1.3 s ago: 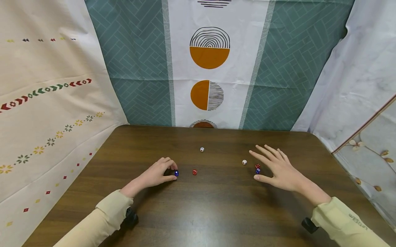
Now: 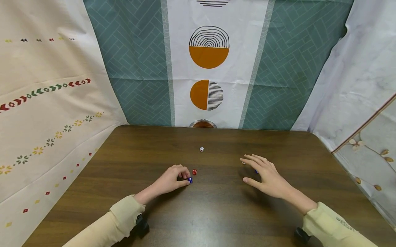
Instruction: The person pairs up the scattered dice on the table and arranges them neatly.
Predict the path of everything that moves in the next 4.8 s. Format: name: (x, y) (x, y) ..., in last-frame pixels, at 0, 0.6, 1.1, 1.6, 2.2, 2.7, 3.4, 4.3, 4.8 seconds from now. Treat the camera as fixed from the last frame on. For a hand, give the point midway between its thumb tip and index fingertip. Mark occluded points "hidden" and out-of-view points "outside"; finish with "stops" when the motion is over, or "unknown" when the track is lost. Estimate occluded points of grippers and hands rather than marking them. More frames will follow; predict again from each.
blue die: (190, 180) (206, 185) (214, 187) (216, 185) stops
left hand: (188, 182) (203, 187) (212, 189) stops
right hand: (241, 170) (234, 172) (224, 180) (218, 184) (216, 186) (215, 186) (216, 186) (252, 164) (258, 170)

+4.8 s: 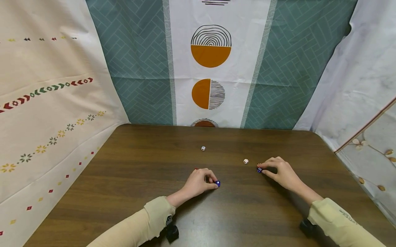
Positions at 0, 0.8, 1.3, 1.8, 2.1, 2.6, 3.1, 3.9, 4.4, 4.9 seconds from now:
blue die: (259, 170) (258, 171) (245, 175) (236, 178) (230, 181) (224, 184) stops
right hand: (260, 169) (257, 173) (245, 178) (236, 181) (229, 184) (223, 186) stops

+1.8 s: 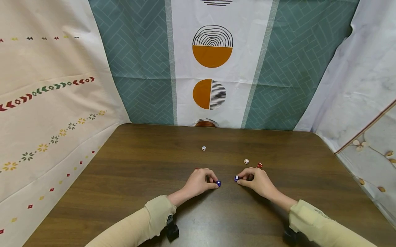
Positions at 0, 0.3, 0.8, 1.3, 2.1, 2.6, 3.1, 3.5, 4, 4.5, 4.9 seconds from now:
blue die: (236, 178) (231, 181) (225, 184) stops
left hand: (216, 186) (216, 186) (216, 185) (216, 185) (216, 185) (216, 185) (217, 185) (217, 185) (217, 185) (205, 168) (195, 171)
right hand: (236, 181) (230, 184) (223, 186) stops

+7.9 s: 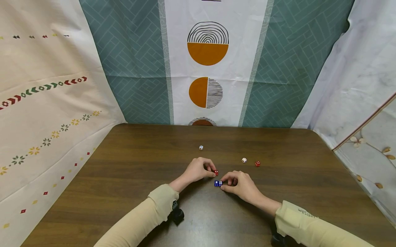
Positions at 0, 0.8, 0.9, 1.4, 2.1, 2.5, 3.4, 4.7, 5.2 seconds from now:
red die: (257, 163) (257, 163) (257, 163) (257, 163) (257, 164) (255, 166) (240, 171) (220, 173) (219, 173)
right hand: (219, 186) (220, 183) (223, 179) (250, 156) (257, 165) (254, 167) (239, 173) (218, 176) (218, 175)

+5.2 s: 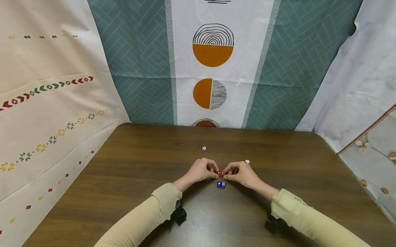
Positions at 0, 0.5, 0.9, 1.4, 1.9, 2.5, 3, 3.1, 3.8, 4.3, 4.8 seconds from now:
white die: (204, 148) (204, 148) (204, 148) (204, 148) (204, 148) (204, 148) (204, 148) (204, 148) (210, 153) (215, 160) (220, 164)
left hand: (216, 175) (216, 175) (217, 175) (213, 172) (202, 148) (202, 148) (203, 149) (203, 149) (208, 155) (214, 161) (218, 166)

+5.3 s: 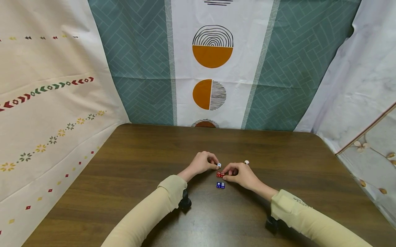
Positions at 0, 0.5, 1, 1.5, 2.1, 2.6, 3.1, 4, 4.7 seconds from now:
white die: (247, 162) (247, 162) (247, 162) (247, 162) (247, 162) (247, 162) (247, 162) (229, 165) (223, 165)
right hand: (221, 176) (222, 177) (221, 177) (222, 177) (238, 159) (244, 161) (245, 164) (227, 167) (221, 167)

